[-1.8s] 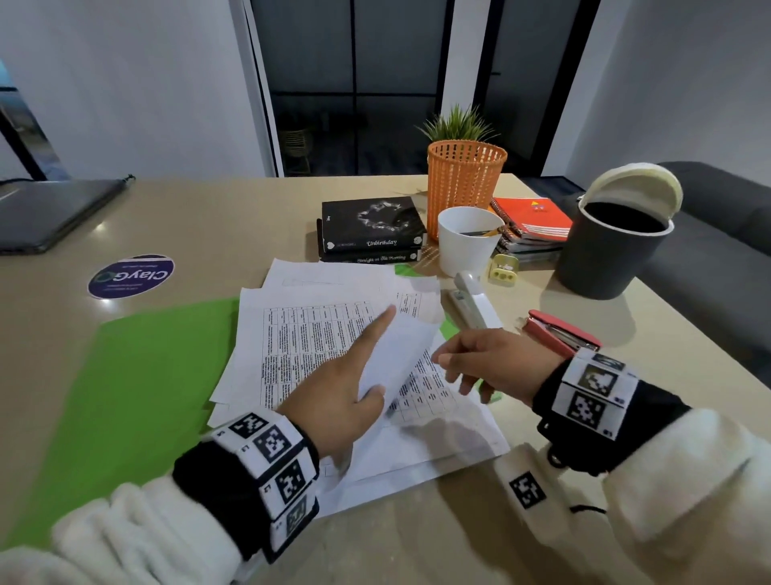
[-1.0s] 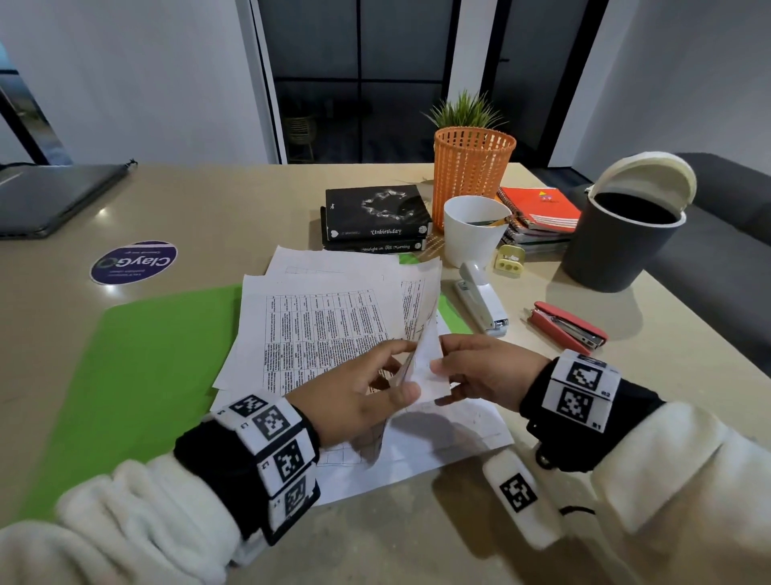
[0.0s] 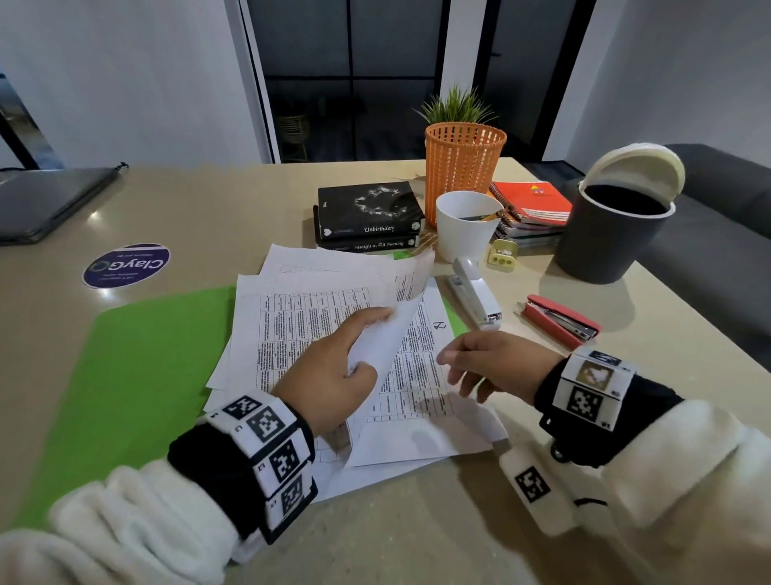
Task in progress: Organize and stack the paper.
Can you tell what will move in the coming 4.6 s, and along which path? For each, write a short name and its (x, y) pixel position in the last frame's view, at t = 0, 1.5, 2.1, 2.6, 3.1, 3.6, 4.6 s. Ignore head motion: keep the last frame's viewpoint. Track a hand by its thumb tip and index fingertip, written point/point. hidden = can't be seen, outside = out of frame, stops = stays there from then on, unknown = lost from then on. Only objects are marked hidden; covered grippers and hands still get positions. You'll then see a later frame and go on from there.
left hand: (364, 356)/(390, 307) (389, 368)/(400, 292) (359, 364)/(383, 364) (387, 373)/(373, 331) (392, 380)/(383, 316) (399, 388)/(407, 341) (385, 377)/(395, 335)
right hand: (441, 357)/(439, 366) (393, 372)/(405, 349) (445, 399)/(444, 391) (431, 405)/(445, 375) (436, 404)/(447, 386) (411, 340)/(413, 374) (425, 381)/(440, 386)

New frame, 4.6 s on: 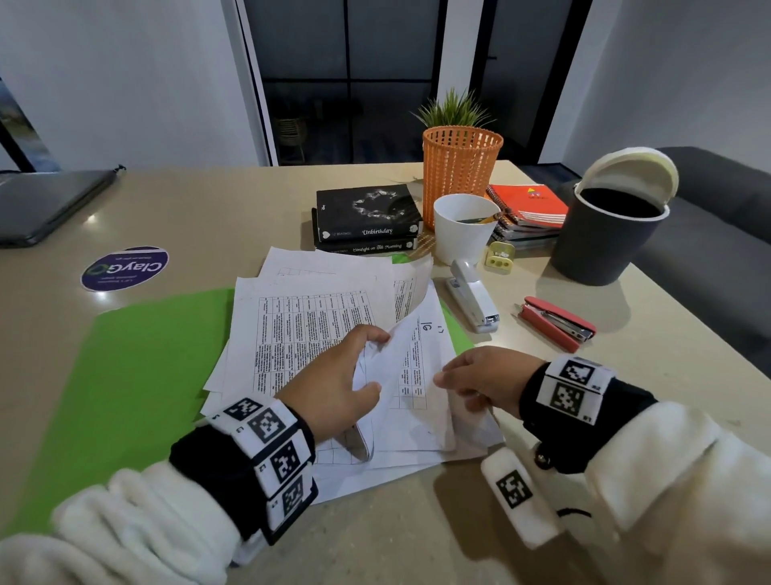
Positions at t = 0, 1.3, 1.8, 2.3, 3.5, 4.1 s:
printed sheet numbered 17: hidden (404, 377) (401, 376) (395, 360) (553, 294) (542, 306)
left hand: (384, 379)/(394, 338) (365, 366)/(387, 368) (362, 362)/(370, 365) (344, 354)/(355, 345) (414, 423)/(414, 404) (417, 450)/(409, 421)
right hand: (424, 383)/(439, 387) (428, 336)/(429, 358) (439, 377)/(451, 394) (455, 365)/(454, 377) (691, 276)/(686, 283) (666, 295)/(655, 299)

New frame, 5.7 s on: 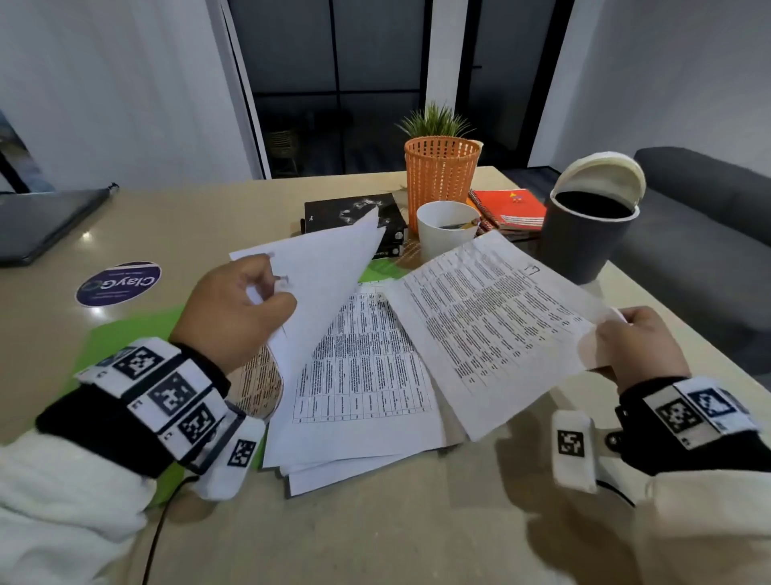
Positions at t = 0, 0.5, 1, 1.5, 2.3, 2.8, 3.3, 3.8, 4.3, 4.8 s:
stack of printed papers: (331, 368) (311, 370) (300, 367) (340, 368) (336, 366) (333, 362) (333, 363) (339, 377) stops
printed sheet numbered 17: (492, 326) (401, 352) (367, 361) (406, 380) hidden hidden hidden hidden hidden hidden
left hand: (285, 290)/(263, 305) (294, 300)/(273, 312) (303, 297)/(278, 307) (362, 367)/(347, 375) (378, 397)/(388, 394) (374, 404)/(392, 401) (365, 390)/(387, 383) (359, 357)/(351, 368) (341, 343)/(334, 357) (356, 349)/(365, 350)
right hand: (608, 329)/(597, 319) (487, 346)/(490, 339) (434, 368)/(433, 356) (419, 341)/(421, 352) (409, 358)/(414, 394) (444, 366)/(430, 383) (429, 360)/(407, 366) (443, 388)/(424, 347) (439, 393)/(443, 384) (430, 370)/(442, 355)

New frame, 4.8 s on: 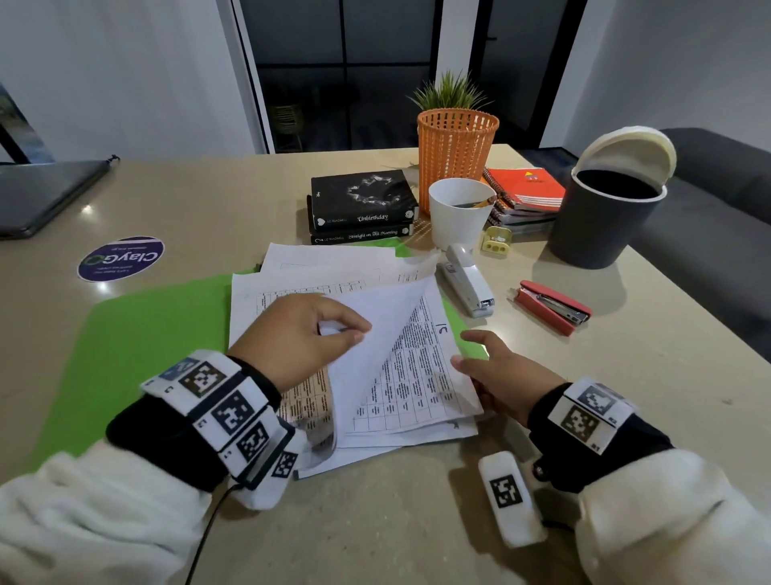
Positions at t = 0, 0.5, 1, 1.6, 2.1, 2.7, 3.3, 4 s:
stack of printed papers: (346, 357) (344, 352) (347, 343) (344, 345) (343, 347) (339, 358) (333, 354) (328, 357)
printed sheet numbered 2: hidden hidden hidden hidden (419, 395) (419, 395) (397, 383) (387, 386)
left hand: (367, 330)/(377, 331) (390, 343)/(414, 320) (403, 361)/(445, 352) (465, 415)/(460, 344) (403, 382)/(433, 329) (338, 330)/(378, 309) (344, 345)/(386, 323) (345, 343)/(386, 326)
right hand: (443, 353)/(454, 338) (445, 349)/(434, 368) (442, 351)/(428, 374) (438, 357)/(426, 368) (444, 384)/(430, 369) (450, 379)/(436, 369) (469, 379)/(474, 382) (446, 400)/(464, 410)

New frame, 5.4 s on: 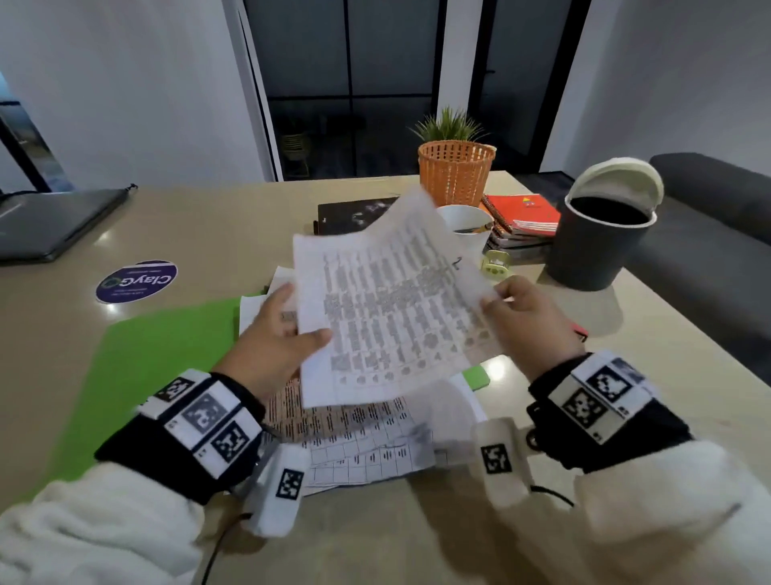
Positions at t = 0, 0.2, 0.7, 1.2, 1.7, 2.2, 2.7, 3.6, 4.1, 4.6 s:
stack of printed papers: (355, 422) (355, 422) (355, 422) (355, 422) (346, 373) (343, 374) (342, 376) (344, 369) (351, 366) (349, 383)
printed sheet numbered 2: (388, 304) (354, 346) (357, 347) (321, 358) (320, 360) (317, 360) (317, 362) (321, 357) (327, 354) (385, 403)
printed sheet numbered 1: hidden hidden hidden hidden (447, 403) (444, 404) (437, 409) (444, 346) (530, 238) (411, 298)
left hand: (332, 328)/(296, 282) (319, 345)/(290, 294) (391, 435)/(369, 345) (393, 418)/(392, 335) (362, 405)/(406, 375) (418, 489)/(397, 397) (406, 454)/(400, 394) (372, 403)/(396, 362) (380, 425)/(396, 382) (405, 371)/(373, 378)
right hand: (483, 293)/(490, 311) (437, 328)/(442, 341) (440, 347)/(440, 355) (416, 377)/(421, 382) (461, 400)/(464, 410) (459, 421)/(460, 424) (454, 422)/(459, 429) (519, 301)/(517, 311) (645, 217)/(642, 217) (502, 287)/(500, 292)

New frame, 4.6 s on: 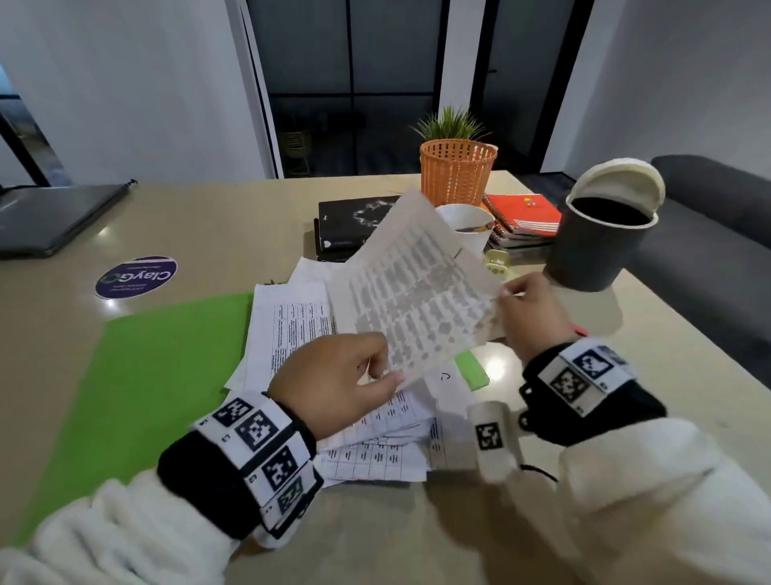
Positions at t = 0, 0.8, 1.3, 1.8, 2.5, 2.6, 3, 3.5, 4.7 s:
stack of printed papers: (349, 380) (349, 376) (345, 371) (344, 369) (344, 366) stops
printed sheet numbered 2: (307, 344) (307, 344) (307, 344) (307, 344) (407, 394) (408, 394) (407, 394) hidden (391, 376)
printed sheet numbered 1: (412, 296) (332, 346) (325, 347) (323, 348) (322, 352) (323, 352) (326, 350) (330, 349) (325, 346)
left hand: (405, 369)/(374, 375) (334, 390)/(374, 320) (336, 395)/(393, 323) (367, 385)/(364, 381) (397, 498)/(394, 413) (397, 495)/(398, 409) (390, 441)/(376, 427) (370, 387)/(360, 397) (400, 426)/(383, 372)
right hand: (503, 286)/(501, 291) (454, 363)/(453, 364) (472, 397)/(467, 403) (452, 407)/(461, 415) (456, 397)/(465, 406) (454, 398)/(462, 407) (461, 395)/(470, 398) (458, 399)/(467, 402) (458, 384)/(464, 385)

